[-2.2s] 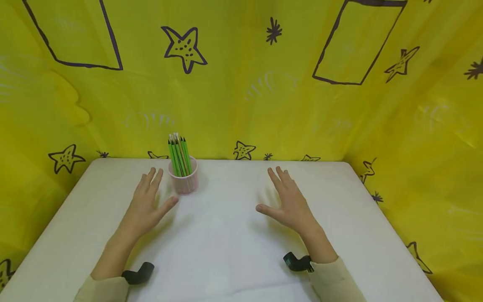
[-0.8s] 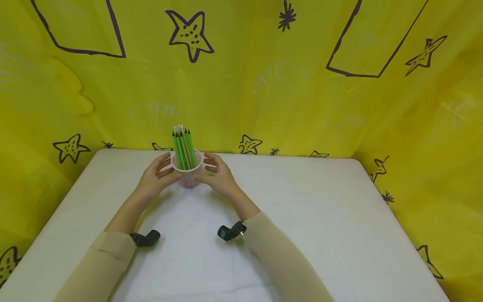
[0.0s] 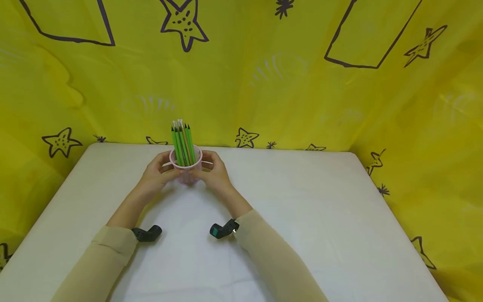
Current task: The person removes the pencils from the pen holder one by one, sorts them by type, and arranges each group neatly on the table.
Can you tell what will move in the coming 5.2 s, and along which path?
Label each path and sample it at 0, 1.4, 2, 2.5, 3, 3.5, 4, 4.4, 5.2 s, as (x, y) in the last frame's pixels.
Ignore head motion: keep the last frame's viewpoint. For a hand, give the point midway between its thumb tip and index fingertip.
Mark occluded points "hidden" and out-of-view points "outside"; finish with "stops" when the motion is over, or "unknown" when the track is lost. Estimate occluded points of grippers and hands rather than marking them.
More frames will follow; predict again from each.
pink pen holder: (186, 167) (209, 178) (219, 184) (227, 189) (233, 190) (238, 191) stops
left hand: (181, 161) (203, 172) (214, 179) (222, 184) (228, 185) stops
right hand: (197, 162) (221, 174) (232, 182) (240, 187) (246, 188) (253, 190) (268, 170) (262, 148) (245, 161)

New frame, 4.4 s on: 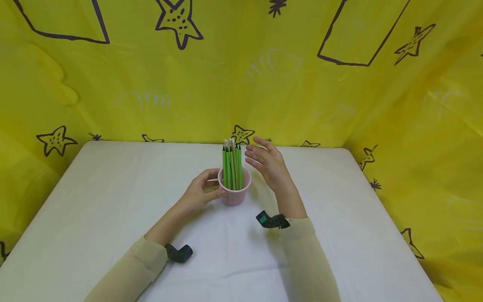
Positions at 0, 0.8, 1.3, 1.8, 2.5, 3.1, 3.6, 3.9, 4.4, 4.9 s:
green pencil: (240, 169) (240, 168) (244, 163) (255, 157) (273, 155) (272, 164) (270, 170) (268, 173) (267, 177) (266, 178)
right hand: (257, 145) (241, 158) (249, 155) (267, 143) (284, 138) (278, 148) (274, 155) (272, 158) (270, 162) (269, 164)

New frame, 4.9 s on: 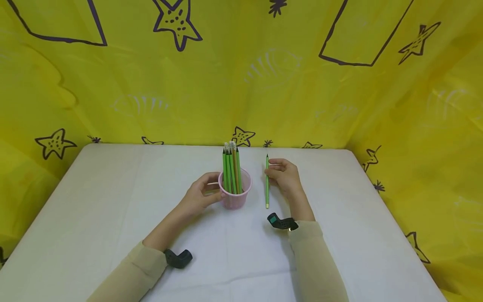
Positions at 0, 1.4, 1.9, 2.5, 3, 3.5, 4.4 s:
right hand: (271, 166) (266, 170) (266, 163) (262, 153) (256, 153) (250, 154) (244, 155)

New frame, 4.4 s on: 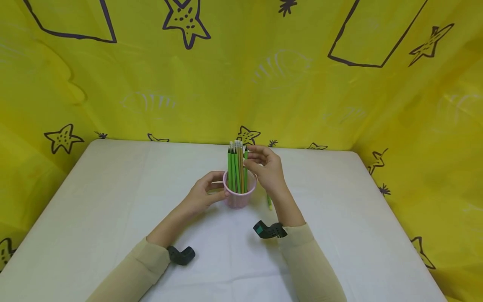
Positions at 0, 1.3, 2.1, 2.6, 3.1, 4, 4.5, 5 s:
green pencil: (246, 169) (258, 163) (270, 160) (276, 158) (279, 160) (283, 164) (284, 166) (284, 169)
right hand: (249, 155) (267, 147) (283, 140) (290, 138) (291, 142) (293, 145) stops

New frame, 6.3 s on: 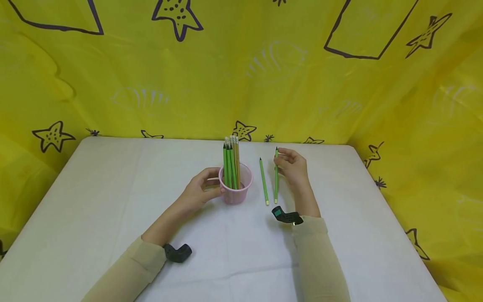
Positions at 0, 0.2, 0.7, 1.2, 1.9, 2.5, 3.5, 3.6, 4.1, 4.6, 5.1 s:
green pencil: (276, 174) (275, 176) (273, 179) (267, 181) (268, 189) stops
right hand: (280, 154) (278, 156) (276, 162) (273, 164) (272, 152) (257, 150) (242, 154) (241, 154) (230, 158) (229, 163) (229, 165)

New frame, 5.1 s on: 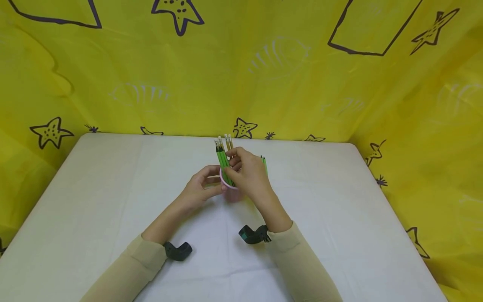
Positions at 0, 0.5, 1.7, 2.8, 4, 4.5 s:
green pencil: (226, 164) (228, 164) (249, 158) (260, 153) (273, 152) (277, 152)
right hand: (230, 163) (232, 164) (255, 148) (267, 142) (280, 138) (284, 139)

